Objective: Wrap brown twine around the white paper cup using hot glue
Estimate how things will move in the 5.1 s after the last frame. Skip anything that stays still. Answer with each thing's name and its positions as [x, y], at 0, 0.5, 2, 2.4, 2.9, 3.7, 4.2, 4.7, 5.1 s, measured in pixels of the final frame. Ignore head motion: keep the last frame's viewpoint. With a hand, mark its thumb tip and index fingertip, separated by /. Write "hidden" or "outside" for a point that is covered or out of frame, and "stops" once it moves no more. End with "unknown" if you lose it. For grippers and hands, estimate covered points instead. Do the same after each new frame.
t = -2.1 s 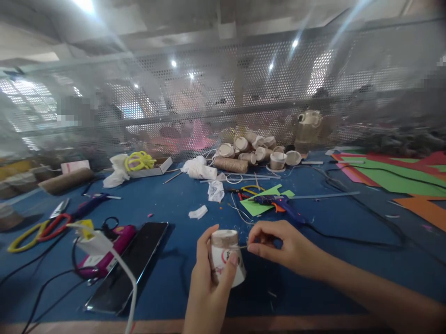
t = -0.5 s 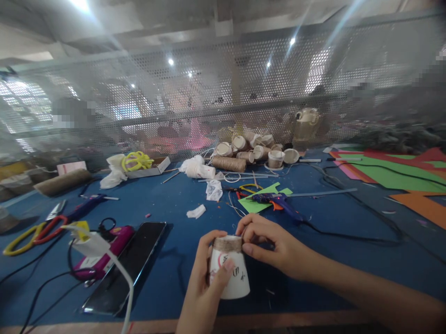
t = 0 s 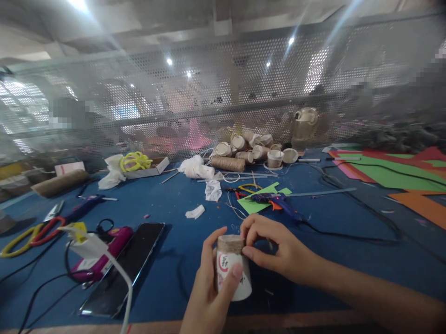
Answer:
brown twine strand: [242, 248] [244, 250] [245, 251] [245, 250] [245, 250] [245, 250] [263, 259] stops
right hand: [244, 253]/[253, 255] [246, 256]/[256, 258] [247, 258]/[258, 259] [248, 256]/[260, 258] [246, 258]/[260, 259] [247, 260]/[258, 262] [277, 197]/[285, 203] [281, 206]/[288, 210] [277, 200]/[283, 204]

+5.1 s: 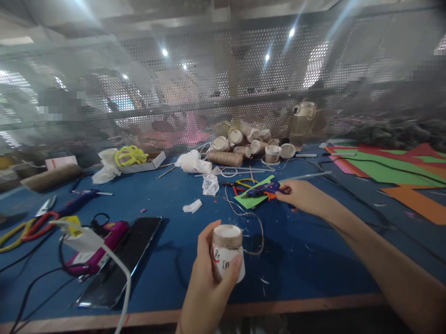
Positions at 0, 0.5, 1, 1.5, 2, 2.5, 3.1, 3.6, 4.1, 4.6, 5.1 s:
white paper cup: [228, 254] [228, 253] [224, 250] [220, 246] [218, 248] stops
blue hot glue gun: [271, 187] [269, 181] [268, 168] [263, 178] [278, 214] [276, 221] [278, 224] [278, 225] [277, 225] [277, 228] [277, 223]
brown twine strand: [259, 251] [259, 251] [255, 250] [250, 250] [246, 250] [246, 250] [247, 253] [248, 253] [248, 254] [248, 254] [246, 249]
left hand: [233, 249]/[217, 225] [233, 249]/[217, 226] [228, 245]/[208, 223] [225, 240]/[206, 222] [219, 239]/[208, 224] [217, 237]/[207, 224] [223, 238]/[205, 223] [226, 238]/[201, 219] [227, 238]/[199, 217] [228, 239]/[201, 218] [221, 239]/[199, 217]
right hand: [274, 195]/[279, 198] [272, 191]/[274, 189] [270, 180]/[277, 177] [258, 191]/[260, 198] [261, 221]/[269, 221] [266, 226]/[275, 224] [267, 229]/[279, 224] [268, 227]/[281, 223] [270, 226]/[282, 223] [270, 227]/[282, 225] [269, 225]/[283, 222]

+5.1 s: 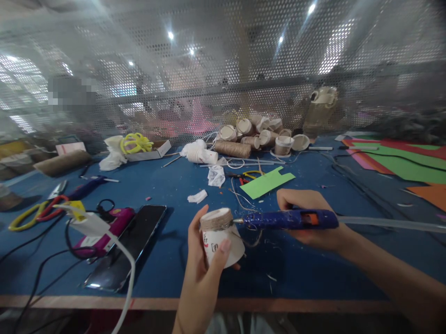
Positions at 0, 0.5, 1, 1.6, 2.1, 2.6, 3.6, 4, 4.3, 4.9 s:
white paper cup: [221, 238] [221, 240] [221, 241] [222, 243] [222, 243] [224, 242] [229, 245] [229, 247] [229, 248] [230, 251]
blue hot glue gun: [291, 220] [290, 219] [291, 220] [285, 211] [282, 178] [277, 184] stops
brown twine strand: [254, 244] [252, 245] [251, 248] [251, 250] [252, 249] [253, 249] [247, 230] stops
left hand: [227, 233]/[203, 208] [223, 231]/[205, 208] [221, 234]/[204, 208] [222, 234]/[210, 215] [221, 235]/[207, 215] [224, 235]/[206, 212] [236, 241]/[216, 216] [234, 239]/[215, 217] [235, 239]/[216, 219] [235, 242]/[217, 221]
right hand: [279, 220]/[296, 218] [280, 220]/[296, 219] [277, 221]/[296, 220] [277, 218]/[292, 215] [272, 191]/[281, 193] [277, 185]/[291, 193] [256, 233]/[257, 245] [253, 230]/[257, 244] [250, 232]/[256, 244] [247, 235]/[256, 247]

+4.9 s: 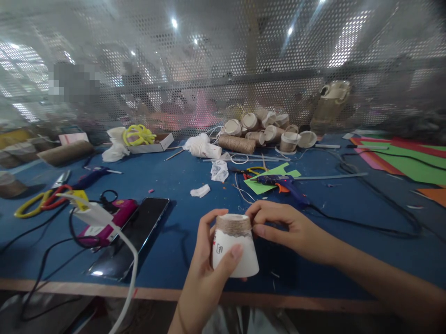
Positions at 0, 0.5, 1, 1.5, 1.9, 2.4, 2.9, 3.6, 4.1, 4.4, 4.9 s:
brown twine strand: [252, 227] [253, 229] [253, 230] [254, 229] [255, 225] [256, 229] [257, 232] [261, 233] [263, 227] [262, 228] [260, 229]
left hand: [240, 238]/[220, 215] [240, 238]/[224, 215] [240, 240]/[226, 217] [243, 239]/[226, 216] [247, 242]/[231, 215] [246, 244]/[234, 216] [249, 245]/[238, 216] [255, 247]/[243, 216] [244, 239]/[229, 212] [232, 232]/[216, 208] [231, 232]/[217, 209]
right hand: [253, 231]/[261, 243] [253, 233]/[262, 244] [253, 235]/[263, 245] [254, 234]/[265, 245] [254, 236]/[245, 218] [256, 237]/[252, 227] [256, 240]/[257, 230] [256, 244]/[258, 232] [261, 231]/[251, 224] [282, 184]/[272, 185] [295, 183]/[301, 189]

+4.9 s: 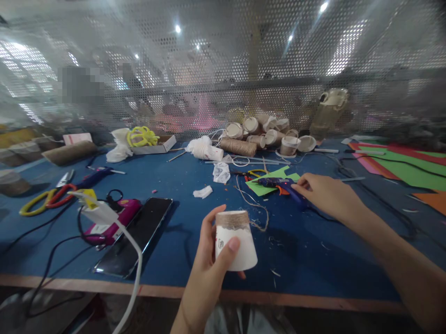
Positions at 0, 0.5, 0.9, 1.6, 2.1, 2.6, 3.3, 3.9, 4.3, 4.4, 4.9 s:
white paper cup: [235, 241] [235, 241] [236, 241] [236, 242] [234, 239] [227, 237] [223, 237] [229, 236] [225, 235] stops
blue hot glue gun: [285, 186] [284, 181] [283, 175] [284, 170] [286, 171] [293, 192] [296, 215] [304, 221] stops
brown twine strand: [261, 228] [262, 228] [262, 230] [262, 230] [260, 227] [256, 224] [244, 207] [245, 201] stops
left hand: [234, 231]/[220, 209] [235, 231]/[221, 210] [236, 231]/[221, 210] [236, 231]/[221, 210] [229, 229]/[220, 210] [225, 228]/[220, 207] [213, 226]/[225, 210] [222, 225]/[223, 209] stops
right hand: [294, 185]/[301, 191] [291, 191]/[293, 189] [293, 187]/[293, 183] [294, 186]/[295, 177] [279, 190]/[289, 195] [274, 204]/[277, 201] [279, 221]/[289, 221] [280, 222]/[299, 222] stops

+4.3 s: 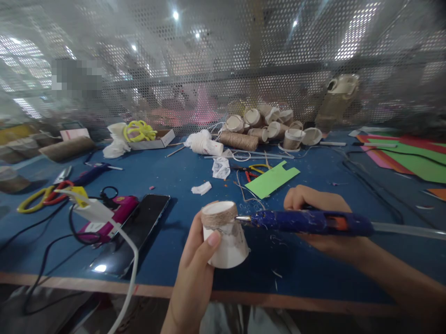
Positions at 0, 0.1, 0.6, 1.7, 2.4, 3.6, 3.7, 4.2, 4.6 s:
blue hot glue gun: [311, 223] [309, 221] [309, 221] [310, 228] [310, 227] [308, 219] [303, 212] [292, 175] [282, 178]
brown twine strand: [244, 199] [244, 198] [244, 198] [245, 199] [243, 200] [246, 206] [247, 221] stops
right hand: [286, 220]/[302, 222] [286, 219]/[302, 221] [286, 220]/[303, 221] [288, 224]/[304, 224] [289, 223]/[305, 225] [287, 220]/[305, 225] [285, 217]/[303, 222] [274, 192]/[286, 193] [284, 183]/[300, 193]

